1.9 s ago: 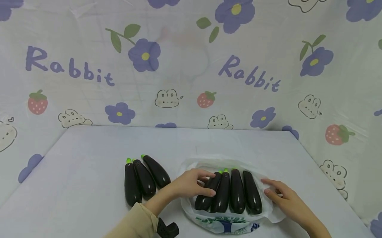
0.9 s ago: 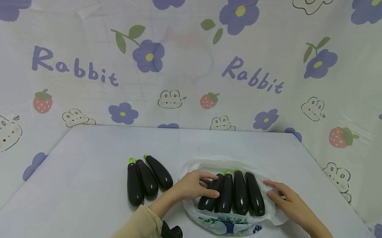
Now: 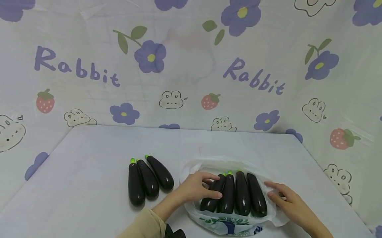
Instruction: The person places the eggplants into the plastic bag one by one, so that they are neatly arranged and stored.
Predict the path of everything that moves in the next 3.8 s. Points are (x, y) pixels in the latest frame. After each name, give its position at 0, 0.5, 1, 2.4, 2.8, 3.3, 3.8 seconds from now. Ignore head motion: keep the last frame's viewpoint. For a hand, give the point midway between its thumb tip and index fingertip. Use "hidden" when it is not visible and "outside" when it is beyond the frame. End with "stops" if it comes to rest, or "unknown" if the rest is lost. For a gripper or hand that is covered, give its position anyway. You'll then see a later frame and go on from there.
left hand: (221, 181) (218, 170) (194, 161) (142, 170) stops

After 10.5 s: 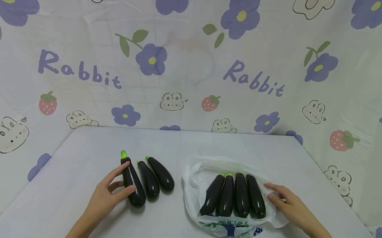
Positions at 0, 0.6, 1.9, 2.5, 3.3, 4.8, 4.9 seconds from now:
dark purple eggplant: (133, 181) (160, 177) (214, 181) (202, 183) (198, 186) (201, 193) (201, 193)
left hand: (141, 169) (168, 165) (221, 169) (212, 172) (208, 173) (210, 179) (210, 179)

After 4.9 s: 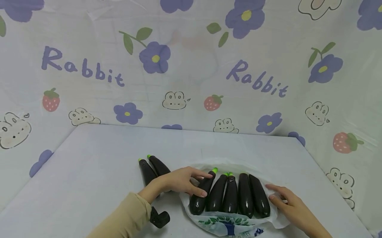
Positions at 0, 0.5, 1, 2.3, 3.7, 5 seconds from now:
dark purple eggplant: (148, 175) (148, 175) (148, 175) (148, 175) (151, 181) (155, 183)
left hand: (211, 179) (211, 178) (206, 172) (155, 167) (158, 171) (160, 175)

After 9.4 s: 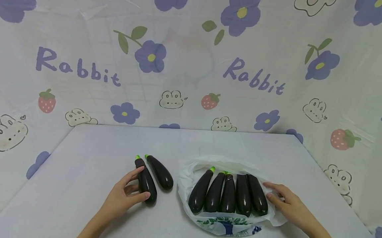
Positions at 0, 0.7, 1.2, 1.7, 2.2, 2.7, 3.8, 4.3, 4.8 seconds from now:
dark purple eggplant: (147, 180) (148, 180) (149, 179) (158, 175) (183, 178) (202, 188) (227, 190) (232, 189) (235, 191)
left hand: (155, 174) (155, 174) (157, 173) (166, 170) (188, 172) (207, 180) (230, 180) (236, 180) (238, 179)

